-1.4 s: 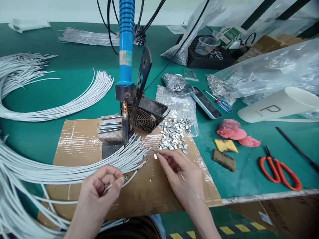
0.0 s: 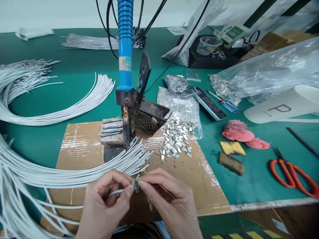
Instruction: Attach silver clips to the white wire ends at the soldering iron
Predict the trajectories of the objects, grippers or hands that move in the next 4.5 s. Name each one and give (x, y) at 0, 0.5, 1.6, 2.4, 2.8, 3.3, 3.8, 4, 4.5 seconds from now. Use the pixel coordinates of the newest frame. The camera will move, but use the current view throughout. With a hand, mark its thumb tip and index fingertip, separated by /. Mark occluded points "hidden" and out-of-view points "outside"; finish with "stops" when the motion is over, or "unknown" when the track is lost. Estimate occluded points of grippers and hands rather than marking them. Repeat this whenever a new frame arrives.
white cable: (116, 193) (117, 192) (113, 178) (111, 168) (110, 164) stops
small silver clip: (137, 187) (137, 188) (131, 168) (127, 155) (126, 151) stops
thin solder wire: (170, 195) (170, 197) (158, 185) (156, 176) (155, 172) stops
left hand: (136, 187)/(131, 191) (136, 187)/(132, 194) (129, 170)/(126, 176) (121, 158)/(122, 165) (122, 153)/(122, 160) stops
right hand: (140, 182)/(136, 184) (139, 184)/(134, 182) (152, 174)/(154, 189) (140, 160)/(142, 171) (139, 156)/(141, 166) stops

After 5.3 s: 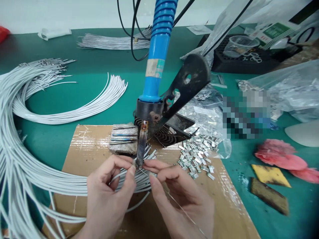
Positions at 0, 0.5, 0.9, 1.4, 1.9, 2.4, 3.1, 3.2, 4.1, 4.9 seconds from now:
right hand: (150, 173)/(154, 188) (150, 174)/(154, 188) (151, 175)/(154, 188) (150, 176)/(153, 188) (149, 176)/(152, 188) (150, 176)/(153, 188) (149, 175)/(152, 188) (149, 175)/(151, 187) (149, 176)/(150, 188) (149, 176)/(148, 186)

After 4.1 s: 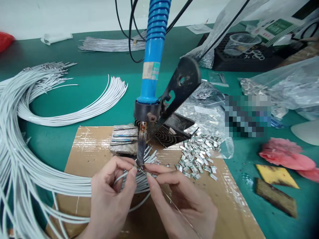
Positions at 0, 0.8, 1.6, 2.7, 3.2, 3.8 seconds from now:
white cable: (120, 178) (120, 178) (120, 179) (124, 223) outside (123, 236)
small silver clip: (140, 169) (140, 169) (140, 170) (148, 210) (149, 226) (150, 225)
thin solder wire: (171, 202) (171, 203) (170, 205) hidden outside outside
left hand: (136, 168)/(135, 175) (135, 169)/(135, 176) (133, 168)/(133, 175) (136, 213)/(139, 220) (139, 225)/(140, 234) (143, 221)/(143, 230)
right hand: (149, 176)/(151, 189) (149, 177)/(149, 187) (148, 179)/(148, 186) (246, 199)/(208, 194) (156, 218)/(155, 238) (156, 215)/outside

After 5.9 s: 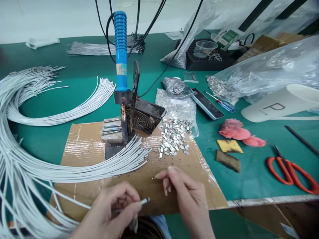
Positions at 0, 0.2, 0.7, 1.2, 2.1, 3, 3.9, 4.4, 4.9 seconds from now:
white cable: (82, 205) (81, 201) (80, 201) (83, 201) (84, 203) (83, 202) (83, 202) (87, 197) (83, 200)
thin solder wire: hidden (166, 192) (162, 193) (164, 192) hidden (167, 196) (169, 198) (163, 194) (169, 194)
left hand: (146, 201)/(139, 215) (140, 182)/(135, 193) (137, 183)/(134, 191) (142, 184)/(134, 196) (142, 188)/(134, 201) (139, 184)/(135, 200) (136, 189)/(134, 204) (136, 182)/(136, 201) (144, 184)/(134, 190)
right hand: (169, 168)/(157, 180) (144, 181)/(138, 181) (139, 184)/(133, 184) (140, 184)/(136, 183) (144, 178)/(157, 205) (142, 185)/(136, 183) (144, 190)/(141, 201) (143, 183)/(141, 194) (146, 180)/(143, 192)

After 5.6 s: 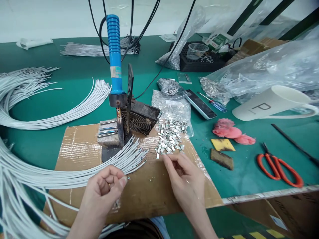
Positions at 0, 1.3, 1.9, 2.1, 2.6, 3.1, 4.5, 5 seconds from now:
white cable: (72, 208) (72, 206) (72, 207) (73, 207) (115, 196) (116, 193) (108, 167) (106, 160)
small silver clip: (164, 155) (134, 189) (141, 184) (146, 179) (136, 184) (135, 183) (123, 155) (122, 150)
thin solder wire: (192, 188) (161, 192) (167, 200) (174, 195) (169, 193) (166, 190) (147, 176) (149, 171)
left hand: (134, 175)/(125, 182) (137, 178)/(126, 186) (136, 179)/(126, 187) (138, 181)/(127, 188) (137, 190)/(131, 192) (136, 188)/(128, 191) (123, 159)/(119, 165) (119, 151)/(118, 156)
right hand: (163, 155)/(161, 163) (133, 182)/(131, 185) (145, 184)/(141, 186) (148, 178)/(146, 180) (138, 179)/(137, 183) (137, 179)/(135, 184) (136, 161)/(136, 172) (135, 156)/(136, 167)

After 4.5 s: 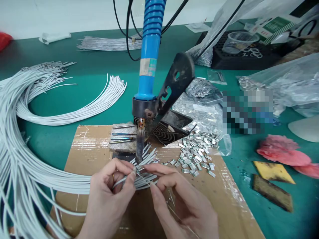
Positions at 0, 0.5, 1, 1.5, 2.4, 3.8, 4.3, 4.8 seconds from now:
white cable: (119, 183) (118, 175) (118, 174) (118, 174) (117, 174) (117, 176) stops
thin solder wire: (170, 208) (173, 201) (173, 200) (174, 200) (175, 201) (175, 206) (173, 205) (173, 207)
left hand: (138, 175)/(133, 182) (134, 165)/(133, 172) (135, 165)/(133, 171) (134, 166)/(132, 171) (135, 166)/(131, 170) (133, 164)/(132, 172) (133, 167)/(133, 173) (132, 168)/(131, 174)
right hand: (155, 182)/(154, 199) (154, 175)/(156, 191) (152, 173)/(155, 189) (152, 173)/(155, 188) (153, 173)/(155, 189) (150, 173)/(151, 186) (149, 175)/(150, 187) (150, 176)/(150, 187)

